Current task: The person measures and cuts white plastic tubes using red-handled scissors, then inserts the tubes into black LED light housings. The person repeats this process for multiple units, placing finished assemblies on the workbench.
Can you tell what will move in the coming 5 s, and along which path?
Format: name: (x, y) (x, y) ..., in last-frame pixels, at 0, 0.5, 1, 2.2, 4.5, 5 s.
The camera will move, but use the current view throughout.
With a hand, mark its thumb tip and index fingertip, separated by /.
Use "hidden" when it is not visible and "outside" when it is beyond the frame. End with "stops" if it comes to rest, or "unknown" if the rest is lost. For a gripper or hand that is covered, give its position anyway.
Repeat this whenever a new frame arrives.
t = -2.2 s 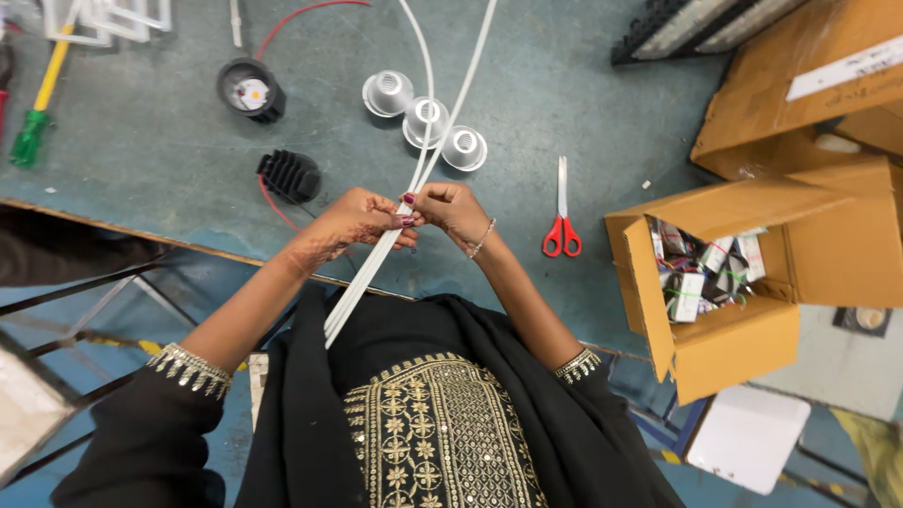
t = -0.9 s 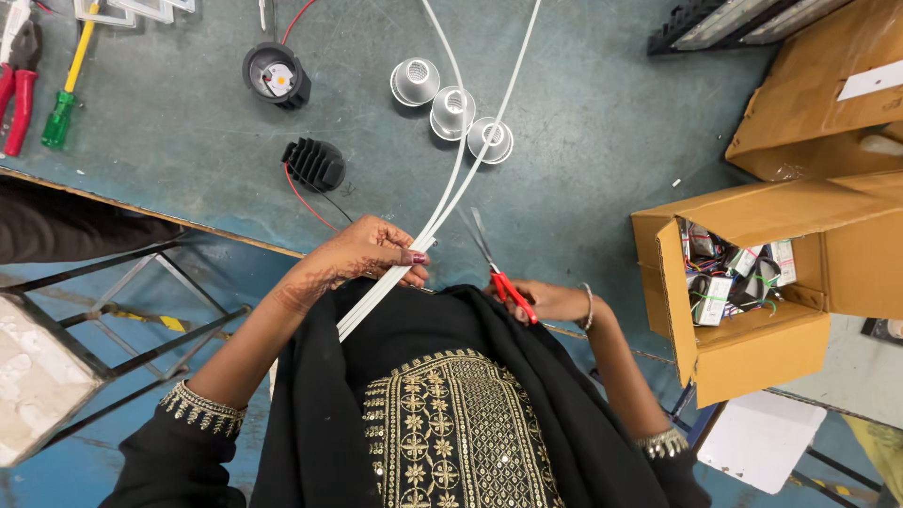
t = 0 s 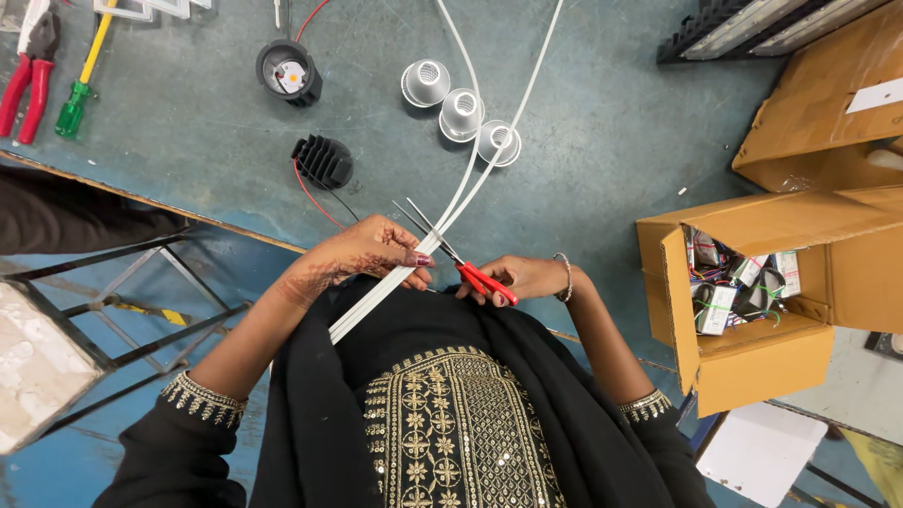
red-handled scissors: (463, 265) (462, 261) (472, 260) (532, 239) (555, 289) (564, 270)
long curved white tube: (477, 106) (485, 99) (488, 89) (463, 7) stops
medium white plastic tube: (528, 92) (525, 87) (514, 82) (496, 99) stops
short white plastic tube: (381, 286) (380, 278) (383, 271) (396, 125) (400, 139) (400, 139)
left hand: (418, 258)/(427, 263) (415, 249)/(423, 255) (419, 244)/(428, 249) (400, 55)/(395, 58) unknown
right hand: (488, 308)/(472, 299) (481, 296)/(473, 297) (488, 293)/(487, 299) (522, 266)/(510, 276) (538, 307)/(552, 322) (513, 239)/(519, 243)

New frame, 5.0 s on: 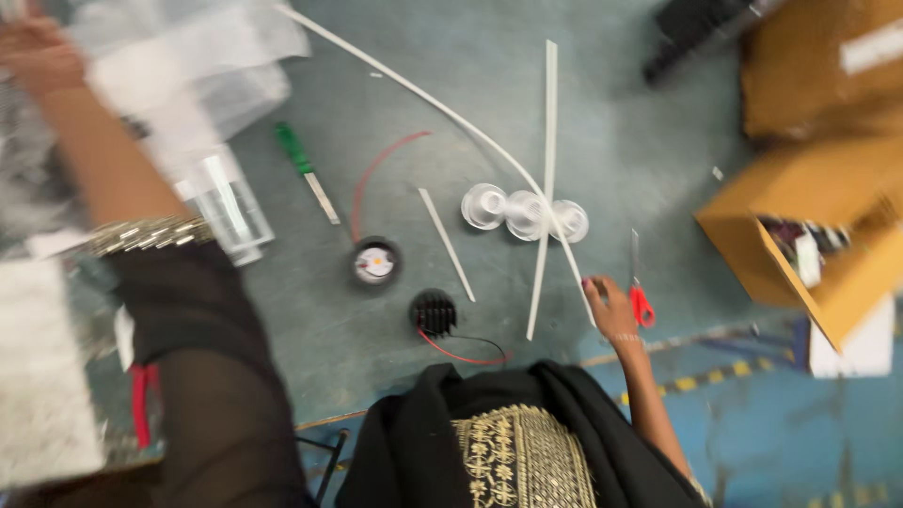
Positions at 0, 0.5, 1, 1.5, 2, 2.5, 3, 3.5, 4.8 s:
long curved white tube: (463, 123) (457, 129) (485, 128) (508, 138) (510, 158) (505, 177) (531, 184) (573, 185) (616, 236)
medium white plastic tube: (549, 190) (549, 190) (557, 197) (593, 210) (608, 213) (615, 219) (625, 233) (659, 251) (652, 282)
short white plastic tube: (447, 246) (447, 246) (449, 238) (431, 219) (554, 262) (577, 261) (601, 281) (622, 291) (600, 314)
right hand: (587, 283)/(589, 280) (544, 294)/(537, 292) (545, 277)/(531, 280) (589, 265)/(573, 272) (605, 268)/(592, 281) (609, 282)/(598, 296) (630, 298)/(615, 308) (653, 320)/(642, 336) (624, 379)/(607, 375)

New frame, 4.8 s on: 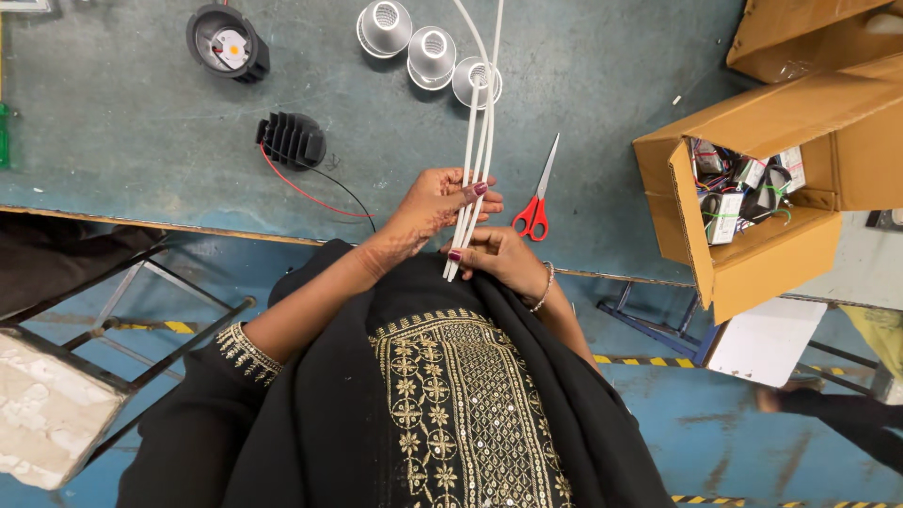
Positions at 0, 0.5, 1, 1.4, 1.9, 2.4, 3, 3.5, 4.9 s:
long curved white tube: (485, 63) (493, 67) (494, 65) (483, 59) (478, 56) (476, 52) (476, 54) (476, 52) (458, 35)
short white plastic tube: (464, 183) (488, 174) (492, 169) (473, 176) (473, 177) (475, 176) stops
left hand: (482, 184)/(492, 181) (480, 214)/(489, 208) (485, 224)/(493, 216) (475, 215)/(485, 208) (477, 217)/(487, 213) (479, 222)/(487, 212) (478, 223)/(486, 217) (477, 221)/(485, 215) (481, 118)/(488, 122)
right hand: (455, 255)/(444, 251) (465, 254)/(461, 255) (466, 257)/(457, 262) (465, 279)/(499, 248) (462, 267)/(491, 247) (466, 263)/(490, 238) (469, 269)/(487, 243) (471, 266)/(487, 240) (490, 265)/(477, 284)

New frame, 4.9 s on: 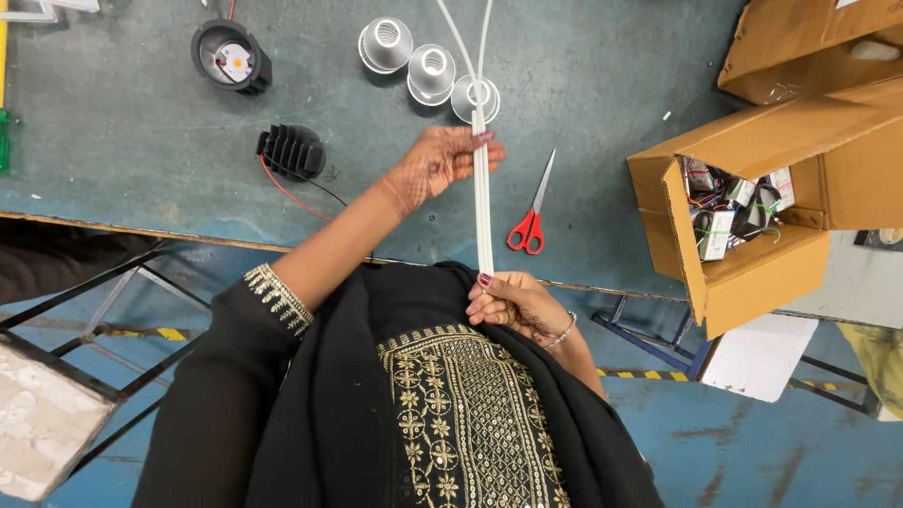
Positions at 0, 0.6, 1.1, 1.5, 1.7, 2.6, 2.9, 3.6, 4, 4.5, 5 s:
red-handled scissors: (535, 213) (535, 213) (535, 213) (532, 210) (533, 213) (502, 251) (483, 225) (481, 216) stops
long curved white tube: (464, 54) (536, 26) (492, 13) outside (556, 15) (554, 66) (558, 56) stops
medium white plastic tube: (481, 120) (524, 89) (498, 84) (490, 76) (515, 98) (467, 163) (470, 161) stops
short white plastic tube: (481, 195) (503, 172) (488, 185) (451, 172) (423, 182) (390, 205) (390, 202) (388, 194) stops
left hand: (484, 133)/(491, 137) (540, 90)/(542, 91) (502, 112)/(503, 117) (500, 86)/(500, 90) (497, 128)/(494, 131) (456, 176)/(457, 179) (457, 173)/(464, 159) (454, 172)/(462, 161) (455, 170)/(460, 161) (453, 168)/(459, 159) (452, 171)/(461, 153)
right hand: (489, 277)/(475, 295) (485, 251)/(473, 267) (484, 256)/(474, 272) (522, 237)/(536, 234) (515, 246)/(537, 243) (497, 281)/(485, 268) (487, 259)/(473, 259) (480, 250)/(466, 248) (484, 248)/(476, 253) stops

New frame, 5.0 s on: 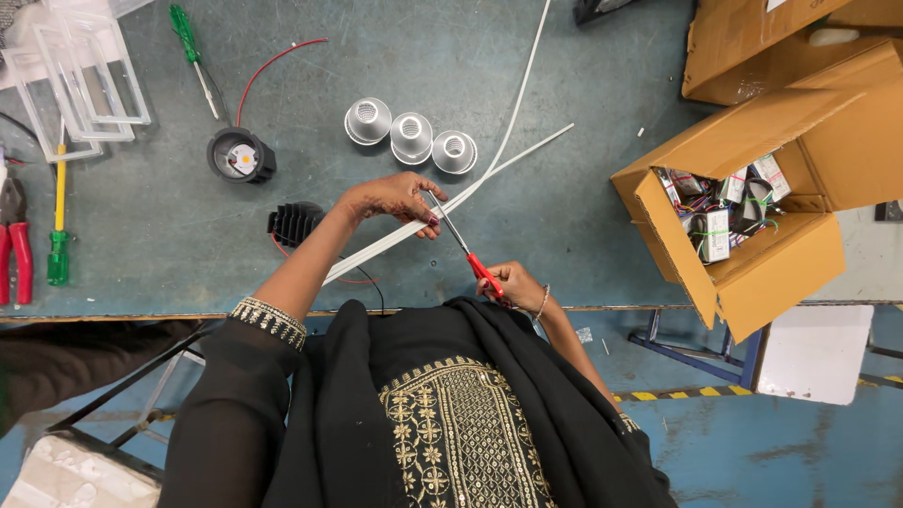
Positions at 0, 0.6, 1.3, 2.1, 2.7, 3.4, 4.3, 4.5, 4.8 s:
red-handled scissors: (470, 255) (476, 261) (554, 225) (563, 244) stops
long curved white tube: (522, 92) (511, 85) (511, 85) (511, 85) (511, 85) (530, 58) (557, 110) (536, 153) (537, 166)
medium white plastic tube: (457, 199) (518, 145) (518, 145) (518, 145) (518, 145) (518, 145) (532, 166) (518, 188) (521, 211)
short white plastic tube: (381, 246) (382, 242) (298, 186) (226, 94) outside (3, 4) (446, 176) (507, 186) (512, 217)
left hand: (434, 218)/(443, 200) (432, 215)/(446, 193) (241, 108)/(242, 89) (234, 114)/(260, 114) outside (29, 13)/(68, 30) (447, 188)/(461, 202) (507, 198)/(522, 211) (516, 222)/(536, 224)
right hand: (480, 282)/(480, 292) (485, 286)/(485, 297) (517, 241)/(536, 232) (251, 148)/(255, 165) (322, 136)/(326, 143) (447, 203)/(453, 213) (516, 189)/(516, 202) (518, 221)/(517, 234) (514, 242)/(509, 248)

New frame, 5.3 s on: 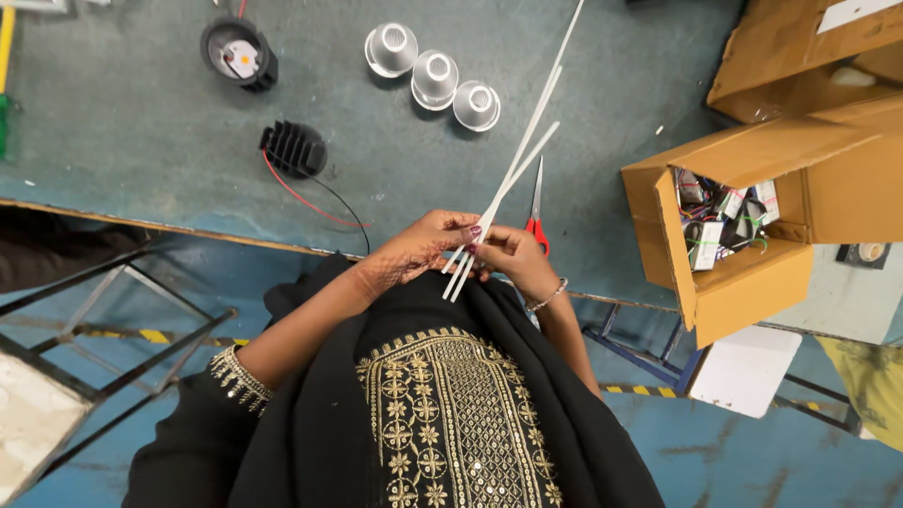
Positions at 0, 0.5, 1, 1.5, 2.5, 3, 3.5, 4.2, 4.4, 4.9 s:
red-handled scissors: (536, 219) (536, 219) (536, 219) (536, 219) (536, 219) (536, 219) (536, 219) (536, 219) (525, 222) (521, 238)
long curved white tube: (525, 141) (515, 153) (507, 153) (507, 164) (507, 156) (510, 150) (518, 135) (529, 121) (524, 123) (484, 168)
medium white plastic tube: (504, 192) (487, 207) (480, 203) (486, 211) (482, 203) (486, 201) (492, 195) (511, 170) (494, 166) (448, 193)
short white plastic tube: (497, 205) (481, 211) (475, 206) (483, 204) (480, 199) (482, 196) (489, 190) (501, 191) (473, 188) (416, 210)
left hand: (477, 229)/(491, 231) (455, 252)/(476, 248) (474, 239)/(483, 227) (469, 256)/(477, 261) (481, 240)/(487, 247) (478, 243)/(486, 243) (488, 233)/(492, 235) (533, 132)/(533, 139) (525, 141)/(523, 148) (473, 183)/(477, 188)
right hand: (476, 247)/(468, 245) (453, 271)/(446, 272) (453, 279)/(445, 280) (462, 281)/(458, 289) (457, 286)/(483, 257) (490, 274)/(484, 277) (482, 260)/(461, 265) (494, 260)/(471, 266) (518, 235)/(531, 233) (531, 267)/(542, 263)

